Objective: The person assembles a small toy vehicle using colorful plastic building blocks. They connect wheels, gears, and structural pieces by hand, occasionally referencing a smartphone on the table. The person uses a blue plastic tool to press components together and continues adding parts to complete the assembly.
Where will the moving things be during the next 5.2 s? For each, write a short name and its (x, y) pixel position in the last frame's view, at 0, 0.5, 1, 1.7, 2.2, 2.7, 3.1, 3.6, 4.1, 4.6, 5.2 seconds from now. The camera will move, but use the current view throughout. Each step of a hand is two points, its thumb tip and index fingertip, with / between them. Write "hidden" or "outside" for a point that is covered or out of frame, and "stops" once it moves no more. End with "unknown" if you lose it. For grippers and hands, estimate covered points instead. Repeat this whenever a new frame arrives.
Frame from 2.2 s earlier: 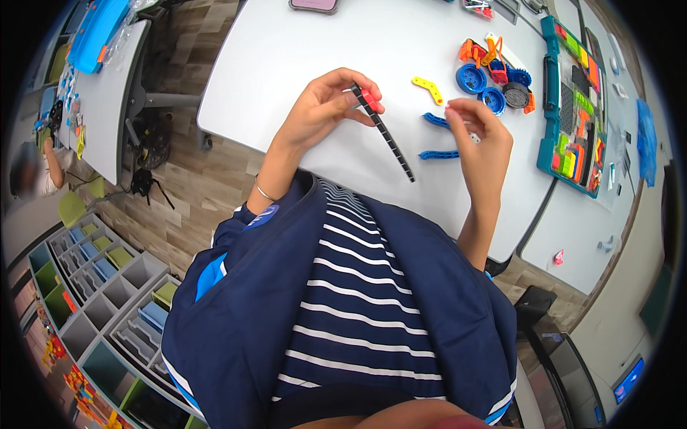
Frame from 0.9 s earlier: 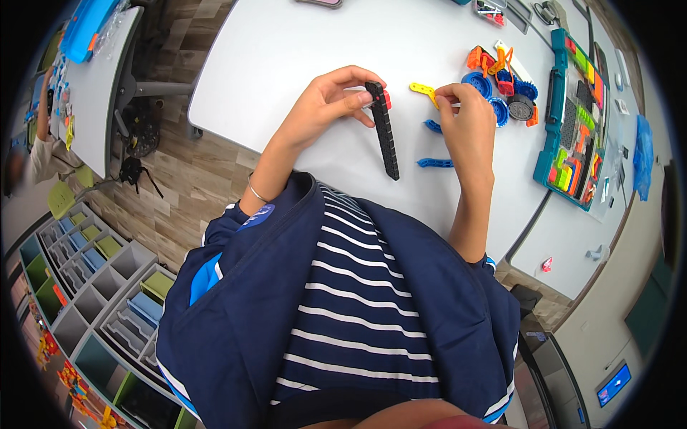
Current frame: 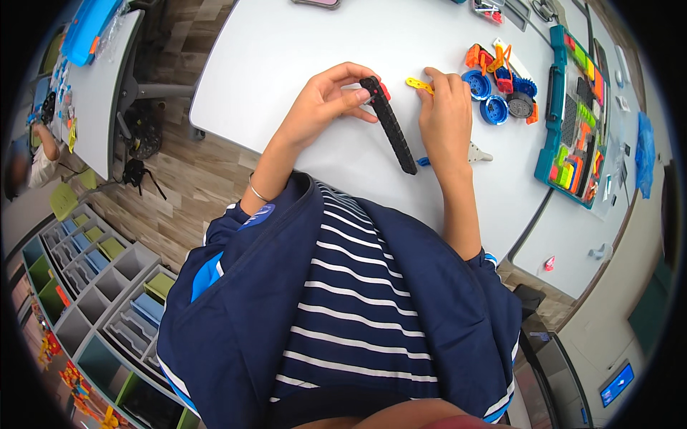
black perforated beam with red connector: (391, 124) (390, 123) (393, 121) (403, 114) (402, 115) (401, 115) (402, 116) (404, 110) (455, 108) (523, 108) (514, 93)
yellow angled beam: (421, 85) (444, 89) (439, 88) (411, 86) (410, 84) (410, 85) (410, 86) (406, 77) (445, 78) (534, 89) (522, 72)
left hand: (367, 92)/(378, 78) (366, 90)/(378, 74) (364, 88)/(380, 73) (379, 85)/(388, 78) (378, 83)/(386, 76) (378, 83)/(385, 77) (383, 89)/(385, 79) (377, 81)/(384, 72) (428, 99)/(435, 84) (469, 70)/(474, 35) (476, 42)/(477, 41)
right hand: (421, 92)/(427, 75) (440, 86)/(437, 81) (428, 94)/(427, 73) (411, 89)/(400, 84) (413, 86)/(402, 84) (399, 101)/(398, 86) (400, 103)/(400, 89) (402, 101)/(401, 85) (466, 118)/(466, 109) (536, 127)/(535, 123) (528, 111)/(526, 109)

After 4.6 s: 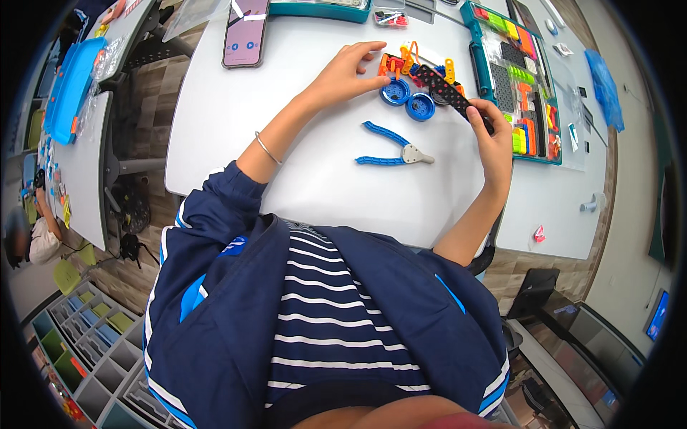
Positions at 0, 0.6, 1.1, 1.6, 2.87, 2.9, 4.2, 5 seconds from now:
black perforated beam with red connector: (450, 94) (438, 84) (417, 77) (418, 79) (419, 92) (418, 92) (424, 85) (425, 83)
yellow angled beam: (450, 72) (435, 62) (408, 54) (407, 54) (407, 74) (407, 74) (409, 61) (410, 60)
left hand: (389, 80)/(386, 47) (384, 53)/(390, 51) (380, 48)/(393, 52) (382, 50)/(391, 51) (386, 87)/(393, 60) (385, 87)/(393, 60) (386, 67)/(389, 61) (390, 66)/(393, 62)
right hand: (468, 107)/(467, 104) (457, 95)/(455, 94) (432, 82)/(435, 85) (432, 83)/(436, 84) (432, 96)/(442, 87) (432, 96)/(445, 84) (449, 87)/(453, 74) (450, 86)/(452, 76)

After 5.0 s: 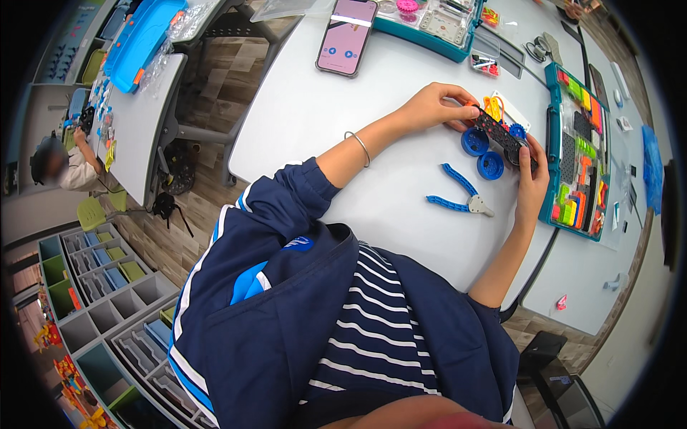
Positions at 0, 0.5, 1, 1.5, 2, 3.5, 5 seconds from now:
yellow angled beam: (494, 110) (492, 110) (490, 111) (490, 111) (487, 112) (483, 122) (488, 109)
left hand: (477, 113)/(478, 109) (474, 105)/(477, 105) (473, 108)/(475, 106) (471, 108)/(475, 107) (469, 111)/(474, 104) (461, 127)/(475, 107) (467, 114)/(472, 105)
right hand: (523, 146)/(526, 135) (518, 147)/(518, 136) (514, 146)/(516, 138) (513, 147)/(515, 137) (510, 148)/(516, 135) (499, 154)/(522, 133) (508, 144)/(521, 140)

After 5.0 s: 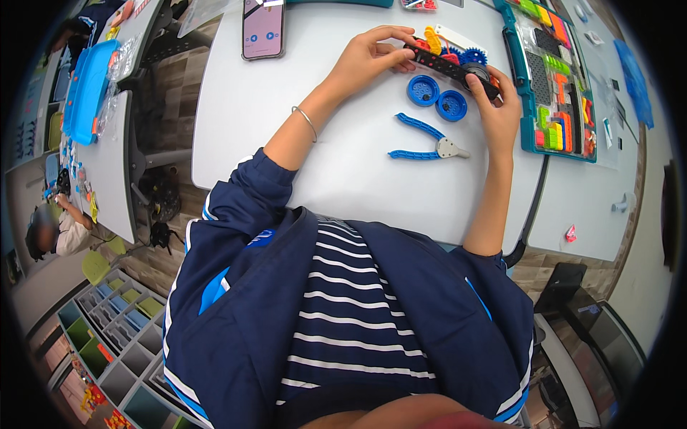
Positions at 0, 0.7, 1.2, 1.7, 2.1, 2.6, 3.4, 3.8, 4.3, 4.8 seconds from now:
black perforated beam with red connector: (452, 70) (446, 86) (438, 91) (425, 101) (408, 134) (361, 175) (340, 190) (332, 173) (328, 168) (328, 168)
yellow angled beam: (435, 46) (428, 69) (421, 66) (412, 75) (386, 111) (335, 161) (331, 170) (349, 147) (352, 156) (352, 156)
toy chassis with blue gears and orange brackets: (455, 55) (444, 66) (442, 67) (436, 65) stops
black wheel on metal axle: (477, 72) (468, 76) (468, 82) (461, 72) (461, 72) (461, 72) (461, 72) (461, 72) (466, 78) (466, 81)
blue-handled plastic pliers: (433, 143) (433, 143) (433, 143) (433, 143) (433, 143) (428, 136) (417, 163) (432, 165) stops
left hand: (411, 57)/(415, 47) (408, 85)/(414, 68) (402, 83)/(407, 67) (390, 86)/(397, 71) (366, 117)/(372, 97) (329, 151)/(341, 119) (326, 160)/(345, 135) (341, 140)/(333, 118) (363, 74)/(368, 45) (393, 69)/(411, 47)
right hand: (467, 77)/(482, 70) (461, 92)/(481, 66) (471, 96)/(482, 74) (460, 110)/(460, 96) (423, 137)/(421, 120) (415, 145)/(436, 117) (399, 173)/(427, 137) (474, 100)/(474, 69) (468, 89)/(466, 63) (470, 94)/(468, 69)

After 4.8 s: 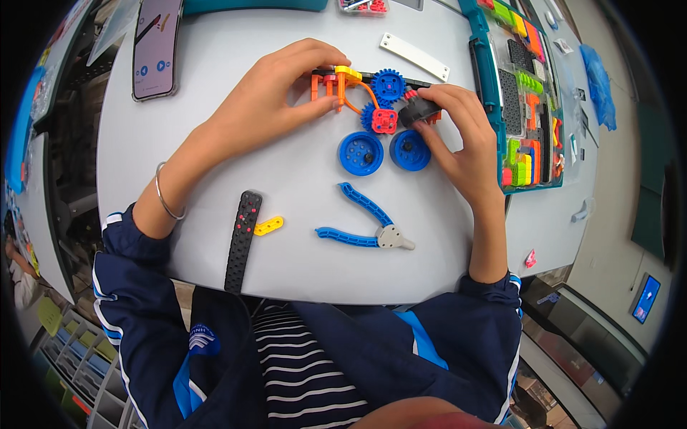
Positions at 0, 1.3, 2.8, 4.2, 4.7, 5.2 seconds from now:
toy chassis with blue gears and orange brackets: (377, 94) (401, 101) (381, 102) (391, 86) (389, 79) (395, 100)
black wheel on metal axle: (420, 110) (417, 113) (418, 113) (429, 109) (427, 113) (432, 130)
left hand: (321, 98)/(347, 65) (387, 106)/(408, 89) (348, 115)/(364, 92) (372, 96)/(371, 75) (373, 106)/(369, 75) (371, 73)/(379, 79)
right hand: (423, 125)/(425, 95) (420, 125)/(422, 93) (421, 124)/(420, 97) (432, 121)/(440, 96) (430, 126)/(442, 101) (429, 136)/(447, 102)

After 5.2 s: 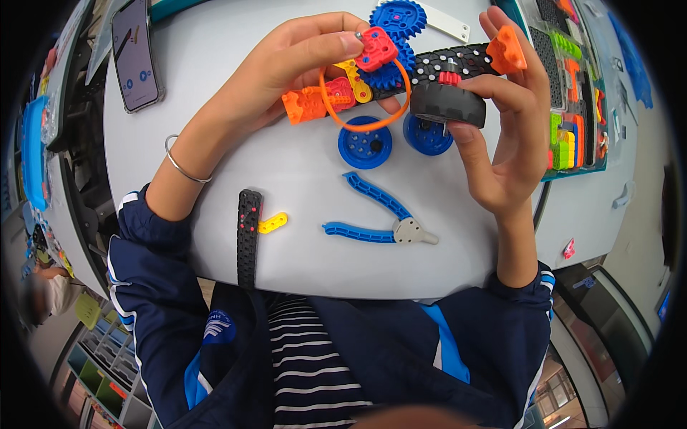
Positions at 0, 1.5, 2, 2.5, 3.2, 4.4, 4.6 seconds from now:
black wheel on metal axle: (448, 105) (439, 89) (439, 94) (434, 92) (437, 90) stops
left hand: (359, 40)/(378, 46) (366, 88)/(372, 35) (361, 95)/(376, 43) (369, 98)/(389, 48) (381, 96)/(398, 50) (391, 103)/(413, 24) (390, 103)/(407, 14)
right hand: (447, 112)/(465, 67) (444, 101)/(457, 65) (443, 106)/(453, 74) (440, 103)/(451, 76) (440, 97)/(448, 65) (448, 107)/(453, 63) (445, 104)/(452, 51)

